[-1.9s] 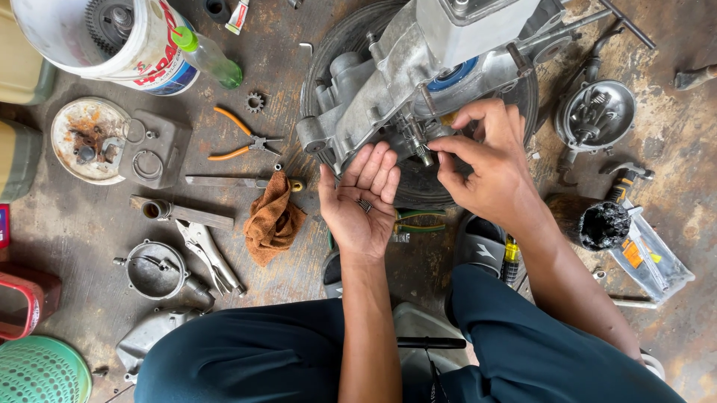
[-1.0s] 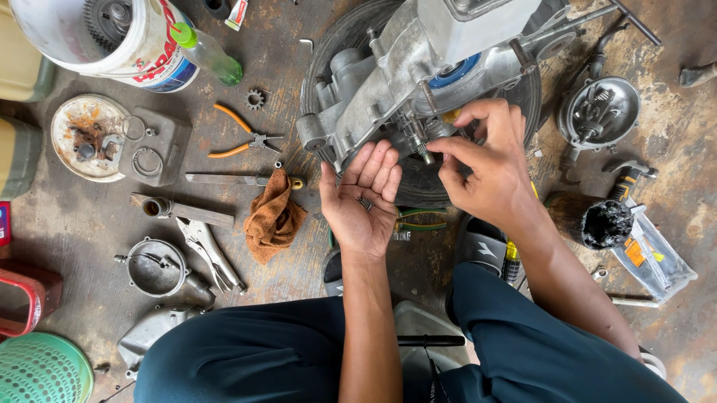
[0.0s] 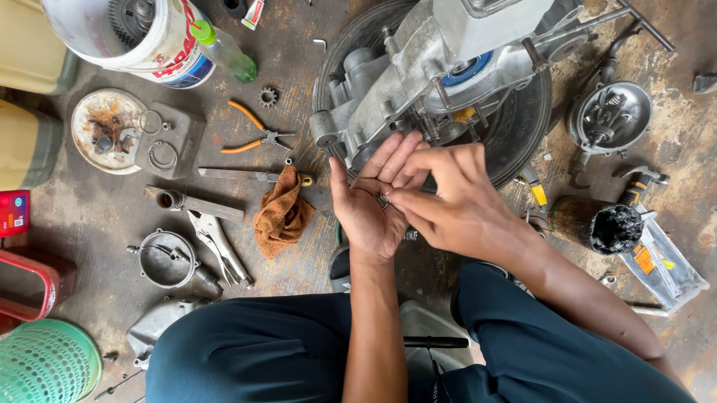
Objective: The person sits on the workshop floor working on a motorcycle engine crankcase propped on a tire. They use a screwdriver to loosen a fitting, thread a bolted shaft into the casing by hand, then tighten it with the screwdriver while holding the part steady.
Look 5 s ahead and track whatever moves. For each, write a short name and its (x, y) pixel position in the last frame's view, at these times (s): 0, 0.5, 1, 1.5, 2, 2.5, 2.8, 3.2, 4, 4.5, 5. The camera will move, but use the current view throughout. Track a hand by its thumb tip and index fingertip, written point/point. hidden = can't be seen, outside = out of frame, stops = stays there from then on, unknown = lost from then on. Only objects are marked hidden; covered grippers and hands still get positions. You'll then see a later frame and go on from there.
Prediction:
single steel needle roller: hidden hidden hidden (382, 211) (456, 146) (444, 148) (443, 146) (443, 148) (441, 152) hidden hidden
left hand: (324, 161)/(398, 134) (323, 168)/(399, 138) (310, 172)/(377, 145) (320, 169)/(385, 145) (319, 173)/(366, 149) stops
right hand: (402, 196)/(395, 200) (383, 203)/(384, 199) (382, 206)/(384, 206) (387, 207)/(392, 208) (463, 150)/(464, 145) (452, 149)/(453, 146) (451, 147)/(450, 143) (450, 151)/(447, 147) (458, 160)/(447, 148) stops

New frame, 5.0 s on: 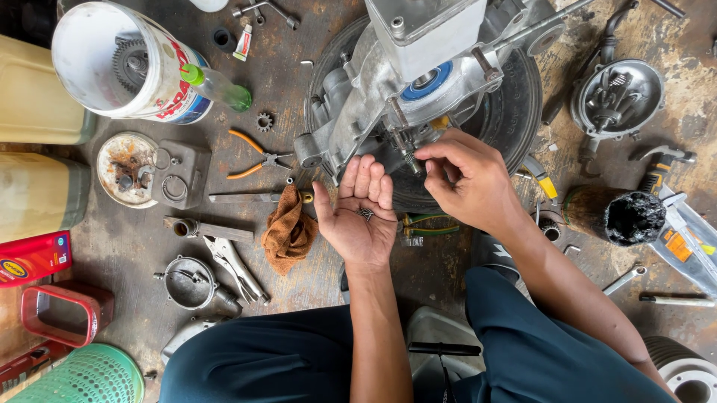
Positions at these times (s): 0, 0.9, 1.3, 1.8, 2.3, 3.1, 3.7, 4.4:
left hand: (312, 186)/(354, 160) (310, 183)/(353, 157) (301, 183)/(357, 144) (302, 189)/(371, 140) (305, 193)/(377, 142) (315, 200)/(348, 169) (310, 199)/(341, 167) (309, 198)/(339, 166)
right hand: (434, 162)/(415, 153) (434, 160)/(416, 152) (384, 208)/(380, 204) (372, 211)/(372, 203) (376, 210)/(384, 207) (375, 235)/(377, 236) (427, 165)/(424, 160) (421, 152)/(418, 152)

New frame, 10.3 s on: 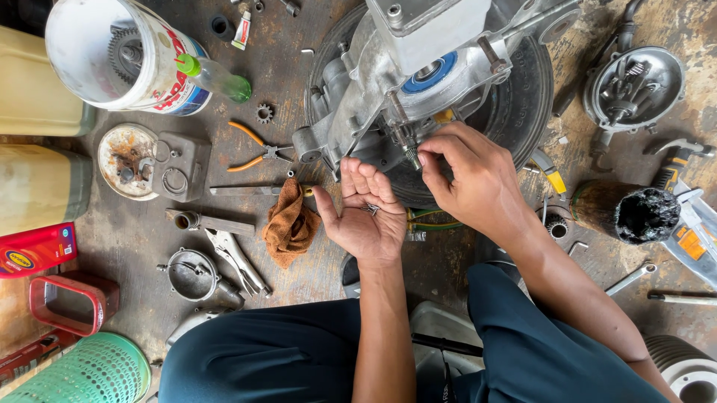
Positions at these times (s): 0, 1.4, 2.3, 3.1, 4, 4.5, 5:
right hand: (424, 150)/(424, 153) (426, 150)/(424, 155) (425, 149)/(424, 152) (422, 170)/(423, 154) (416, 171)/(423, 152) stops

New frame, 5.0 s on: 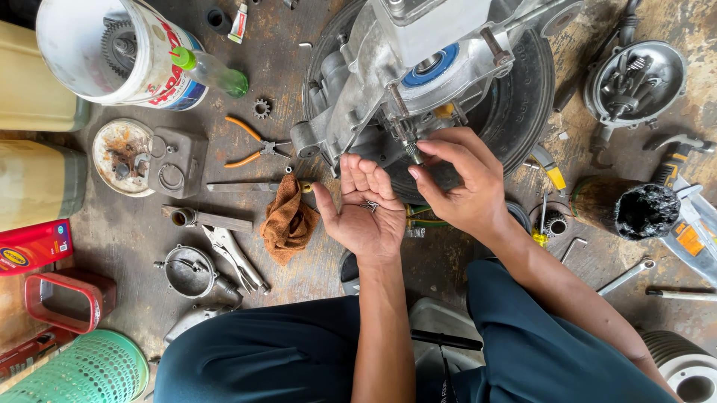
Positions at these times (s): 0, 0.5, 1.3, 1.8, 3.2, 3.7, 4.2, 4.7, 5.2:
right hand: (414, 162)/(422, 142) (413, 161)/(417, 143) (415, 161)/(426, 140) (416, 158)/(425, 140) (412, 156)/(426, 153) (412, 161)/(420, 146) (416, 159)/(420, 145) (423, 155)/(421, 144) (422, 147)/(422, 144)

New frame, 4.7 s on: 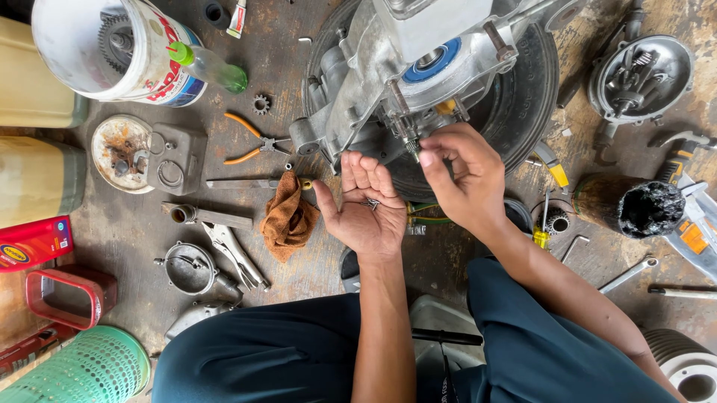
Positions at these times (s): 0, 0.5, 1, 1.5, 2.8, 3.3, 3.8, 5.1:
bunch of small steel needle rollers: (371, 204) (370, 203) (372, 204) (373, 204) (372, 205) (387, 205) hidden hidden
left hand: (314, 190)/(343, 156) (314, 190)/(342, 156) (314, 190)/(343, 157) (315, 190)/(344, 158) (314, 189)/(343, 157) (355, 165)/(379, 155) (379, 157)/(406, 156) (414, 167)/(419, 171)

